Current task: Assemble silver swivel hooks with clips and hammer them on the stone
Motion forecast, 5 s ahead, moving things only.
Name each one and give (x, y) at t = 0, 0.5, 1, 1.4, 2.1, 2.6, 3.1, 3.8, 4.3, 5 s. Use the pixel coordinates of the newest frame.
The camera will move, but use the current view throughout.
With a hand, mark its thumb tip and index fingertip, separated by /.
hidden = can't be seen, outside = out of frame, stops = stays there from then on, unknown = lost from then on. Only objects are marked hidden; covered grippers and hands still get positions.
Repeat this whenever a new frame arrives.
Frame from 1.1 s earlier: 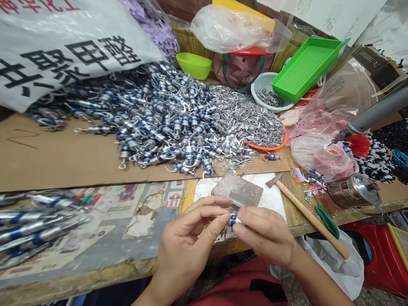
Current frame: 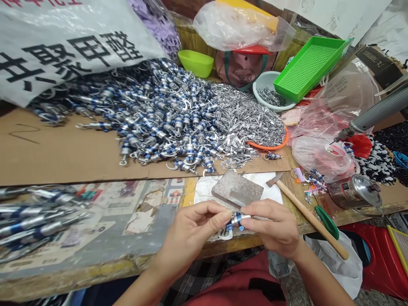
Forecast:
wooden-handled hammer: (306, 213) (306, 213) (306, 213) (306, 213) (306, 213) (306, 213) (306, 213) (306, 213) (282, 203) (300, 204)
silver swivel hook with blue bands: (237, 220) (240, 227) (235, 227) (236, 227) (241, 215) (240, 212) stops
left hand: (231, 213)/(233, 221) (239, 214)/(239, 220) (232, 219)/(233, 229) (229, 220)/(233, 227) (238, 213)/(221, 186) (239, 208)/(217, 182) (239, 208)/(216, 181) (239, 208)/(217, 182) (238, 210)/(217, 183) (236, 210)/(230, 205)
right hand: (253, 224)/(240, 228) (239, 232)/(227, 239) (250, 242)/(239, 236) (249, 242)/(236, 238) (254, 193)/(249, 194) (264, 160)/(259, 163) (249, 185)/(242, 188) (268, 204)/(251, 200) (282, 207)/(270, 191) (288, 197)/(283, 185)

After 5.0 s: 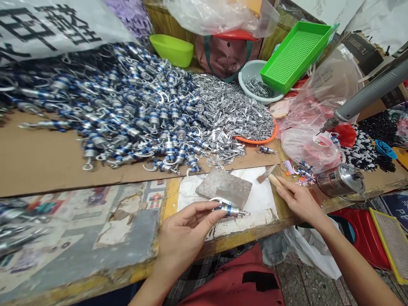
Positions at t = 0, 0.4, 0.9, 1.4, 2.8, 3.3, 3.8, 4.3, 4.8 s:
wooden-handled hammer: (290, 196) (292, 199) (296, 205) (296, 205) (296, 205) (296, 205) (296, 205) (282, 205) (273, 216)
silver swivel hook with blue bands: (229, 209) (229, 210) (223, 209) (223, 220) (228, 209) stops
left hand: (223, 209)/(217, 204) (220, 212)/(220, 213) (222, 215)/(220, 195) (223, 223)/(219, 219) (229, 213)/(210, 185) (230, 212)/(213, 182) stops
right hand: (278, 191)/(274, 179) (249, 153)/(243, 156) (241, 204)/(223, 214) (237, 234)/(227, 220) (252, 157)/(245, 149) (240, 202)/(230, 207) (235, 190)/(226, 192) (278, 205)/(269, 188) (270, 214)/(254, 194)

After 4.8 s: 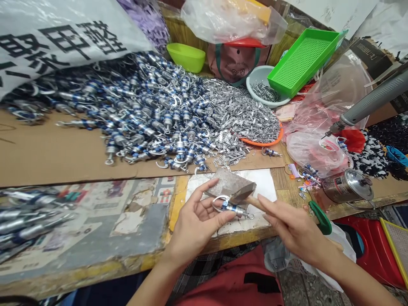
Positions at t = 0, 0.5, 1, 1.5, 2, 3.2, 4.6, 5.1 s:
wooden-handled hammer: (275, 216) (289, 192) (300, 200) stops
silver swivel hook with blue bands: (232, 207) (169, 208) (85, 209) stops
silver swivel hook with blue bands: hidden hidden (176, 172) (174, 172) (214, 202) (231, 203) hidden (232, 202)
right hand: (273, 215)/(258, 194) (279, 184)/(277, 176) (243, 158)/(241, 160) (257, 161)/(254, 161) (256, 126)/(254, 126) (269, 115)/(264, 113) (271, 141)/(272, 136) (262, 123)/(263, 122)

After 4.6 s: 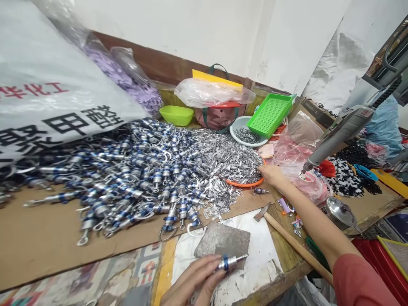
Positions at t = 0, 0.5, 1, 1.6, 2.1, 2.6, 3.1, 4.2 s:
silver swivel hook with blue bands: hidden (227, 261) (227, 262) (224, 275) (227, 280) (221, 286) (222, 289) (226, 269)
right hand: (258, 177)/(259, 172) (247, 164)/(248, 161) (244, 141)/(243, 137) (231, 199)/(222, 200) (236, 251)/(228, 255) (227, 287)/(226, 268) (242, 288)/(220, 296) (236, 199)/(230, 199)

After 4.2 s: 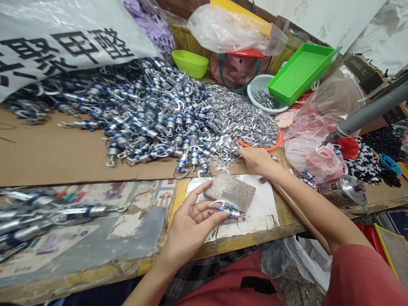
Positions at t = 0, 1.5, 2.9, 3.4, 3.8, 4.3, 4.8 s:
wooden-handled hammer: (296, 210) (277, 207) hidden (290, 210) stops
silver swivel hook with blue bands: (229, 211) (230, 211) (227, 207) (226, 202) (231, 209) stops
left hand: (228, 211)/(210, 183) (230, 210)/(210, 182) (221, 205)/(223, 205) (229, 207)/(224, 192) (226, 210)/(226, 208) (230, 218)/(226, 200) (232, 211)/(218, 186)
right hand: (245, 161)/(239, 160) (278, 212)/(266, 195) (245, 162)/(238, 158) (232, 202)/(225, 206) (242, 219)/(231, 215) (240, 218)/(234, 218) (240, 167)/(236, 172)

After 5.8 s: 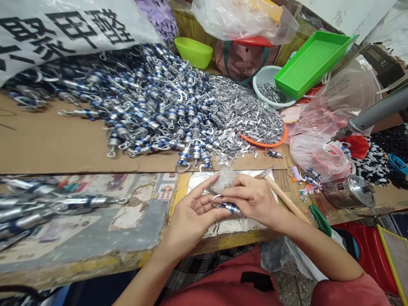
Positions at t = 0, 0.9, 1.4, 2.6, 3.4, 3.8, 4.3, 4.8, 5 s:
wooden-handled hammer: (292, 207) (282, 209) (292, 197) (299, 212) stops
silver swivel hook with blue bands: (231, 207) (233, 206) (235, 208) (235, 216) (236, 214) (235, 210) (235, 208) (231, 206) (231, 206)
left hand: (232, 208)/(216, 176) (233, 209)/(212, 174) (232, 209)/(227, 207) (228, 217)/(231, 218) (240, 221)/(235, 197) (240, 212)/(221, 181) (235, 210)/(217, 180) stops
right hand: (227, 194)/(219, 196) (276, 215)/(254, 199) (276, 178)/(272, 172) (234, 227)/(229, 214) (245, 227)/(241, 223) (248, 156)/(244, 157) (246, 176)/(241, 178) (238, 211)/(229, 207) (245, 213)/(231, 203)

